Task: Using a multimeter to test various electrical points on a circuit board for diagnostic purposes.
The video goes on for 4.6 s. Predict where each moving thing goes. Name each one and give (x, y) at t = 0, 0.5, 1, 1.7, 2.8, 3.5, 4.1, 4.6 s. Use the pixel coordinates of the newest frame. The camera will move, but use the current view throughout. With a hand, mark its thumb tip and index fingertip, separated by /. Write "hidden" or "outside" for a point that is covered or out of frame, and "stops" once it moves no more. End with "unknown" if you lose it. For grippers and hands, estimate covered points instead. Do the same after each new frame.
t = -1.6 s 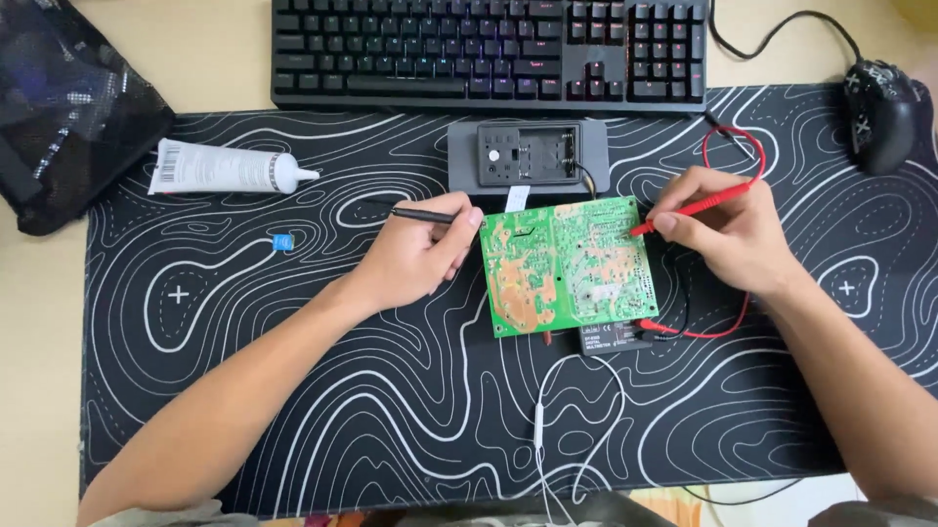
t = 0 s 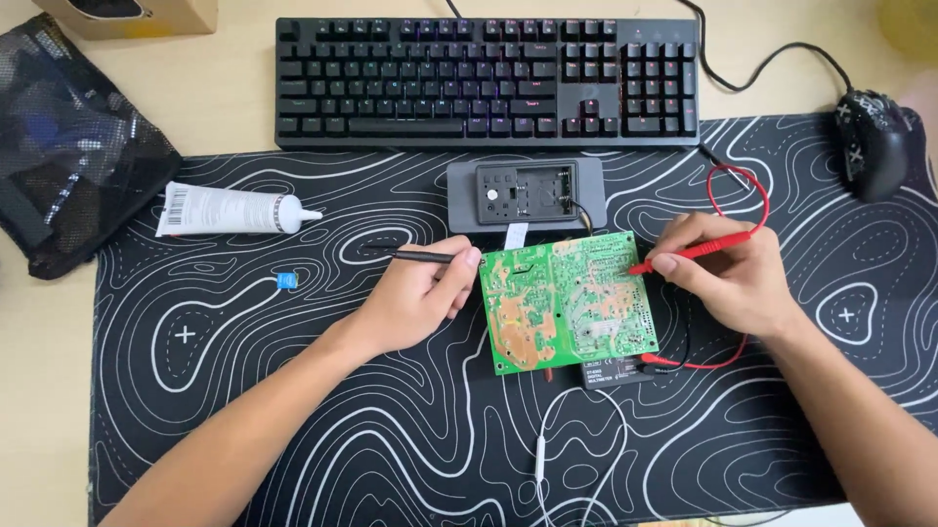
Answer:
red multimeter probe: (693, 252) (682, 253) (689, 251) (678, 263) (678, 251) (688, 243) stops
right hand: (655, 260)/(655, 260) (644, 261)/(646, 261) (648, 254)/(653, 259) (637, 267)/(638, 262) (640, 258)/(641, 259) (651, 249)/(654, 253) (642, 253)/(643, 252) (642, 249)/(647, 249)

